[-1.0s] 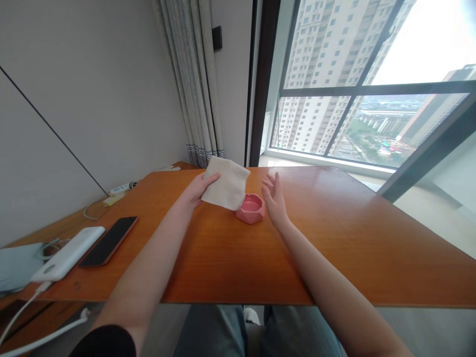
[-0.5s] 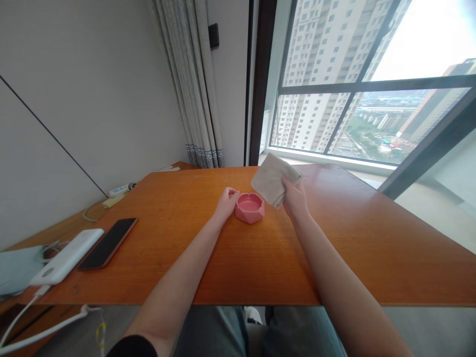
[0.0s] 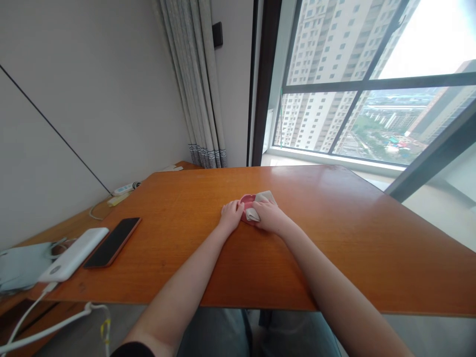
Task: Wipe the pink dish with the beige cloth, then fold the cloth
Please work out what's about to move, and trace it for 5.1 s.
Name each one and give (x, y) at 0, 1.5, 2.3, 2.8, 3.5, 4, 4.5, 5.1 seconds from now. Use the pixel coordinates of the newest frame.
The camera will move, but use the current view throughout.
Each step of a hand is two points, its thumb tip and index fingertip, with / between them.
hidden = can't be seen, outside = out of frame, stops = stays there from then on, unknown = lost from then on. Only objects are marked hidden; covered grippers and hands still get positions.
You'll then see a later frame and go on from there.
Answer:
pink faceted dish: (248, 206) (237, 196) (238, 196) (240, 197) (238, 194) (240, 200) stops
beige cloth: (260, 205) (247, 204) (247, 206) (249, 208) stops
left hand: (242, 204)/(244, 207) (234, 203)/(228, 189) (238, 201)/(232, 190) (241, 204)/(234, 194) (237, 203)/(230, 192) (238, 204)/(232, 198) (238, 196)/(231, 190) (237, 200)/(232, 186)
right hand: (254, 223)/(253, 214) (243, 211)/(239, 213) (245, 212)/(243, 213) (246, 213)/(243, 211) (244, 213)/(243, 213) stops

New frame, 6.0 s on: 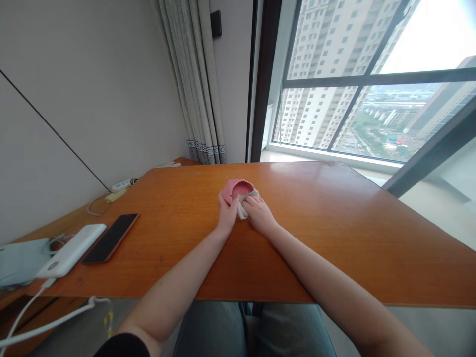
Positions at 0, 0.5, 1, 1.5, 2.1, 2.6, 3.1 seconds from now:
left hand: (238, 196)/(228, 188) (245, 198)/(225, 183) (243, 198)/(226, 178) (233, 191)/(231, 185) (231, 198)/(228, 180) (234, 194)/(223, 187) (235, 193)/(216, 185)

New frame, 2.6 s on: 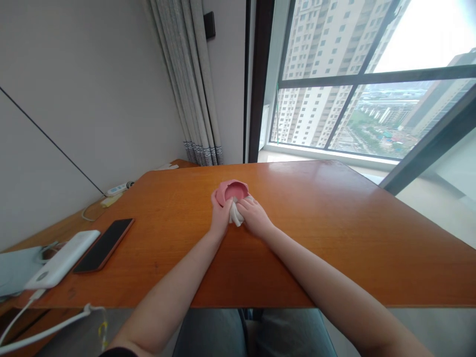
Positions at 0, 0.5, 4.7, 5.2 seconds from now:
pink faceted dish: (233, 192) (233, 191) (231, 194) (230, 203)
left hand: (231, 197)/(220, 189) (231, 195)/(212, 187) (225, 190)/(232, 186) (228, 195)/(232, 193)

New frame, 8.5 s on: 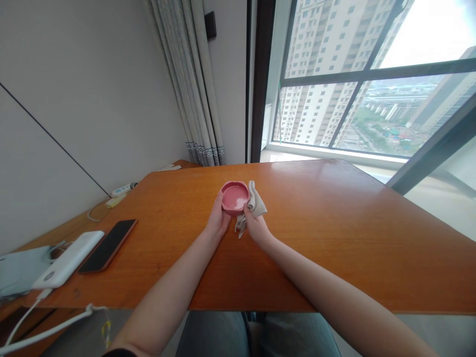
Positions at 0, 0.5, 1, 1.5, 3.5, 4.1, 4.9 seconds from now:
pink faceted dish: (235, 197) (250, 209) (244, 202) (239, 200) (245, 199) (247, 202) (249, 205)
beige cloth: (268, 200) (268, 204) (262, 204) (257, 203) (261, 205) (264, 201) (266, 197)
left hand: (223, 191)/(232, 187) (241, 198)/(246, 197) (232, 193)/(234, 191) (233, 194)/(231, 190) (242, 200)/(232, 187) unknown

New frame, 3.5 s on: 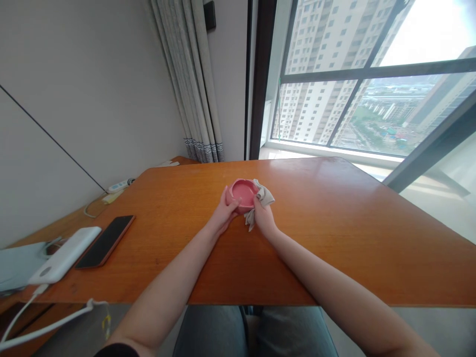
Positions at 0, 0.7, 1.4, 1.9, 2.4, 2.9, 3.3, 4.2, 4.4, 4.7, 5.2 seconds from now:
pink faceted dish: (243, 195) (245, 198) (247, 201) (242, 197) (244, 202) (243, 196) (246, 205) (244, 198) (247, 203) (245, 198) (244, 197)
beige cloth: (260, 201) (262, 198) (264, 193) (261, 196) (263, 191) (259, 204) (263, 196) (263, 201) (264, 200) (261, 206) (261, 202)

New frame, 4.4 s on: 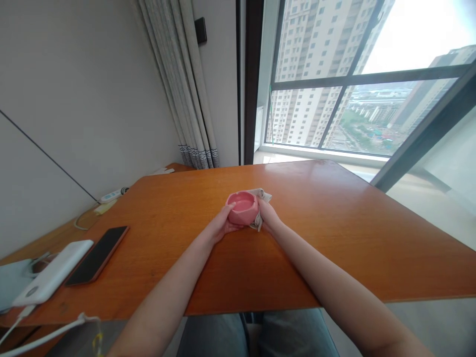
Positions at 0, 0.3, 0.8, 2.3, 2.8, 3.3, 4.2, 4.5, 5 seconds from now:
pink faceted dish: (242, 208) (241, 204) (240, 202) hidden (246, 199) (316, 189) (315, 192) stops
beige cloth: (260, 205) (256, 211) (256, 207) (238, 226) (244, 230) (242, 222) (239, 221) (236, 220) (239, 207)
right hand: (253, 194)/(249, 194) (253, 195)/(248, 195) (253, 194)/(247, 194) (243, 201)/(241, 200) (256, 191)/(252, 188) (325, 185)/(325, 189) unknown

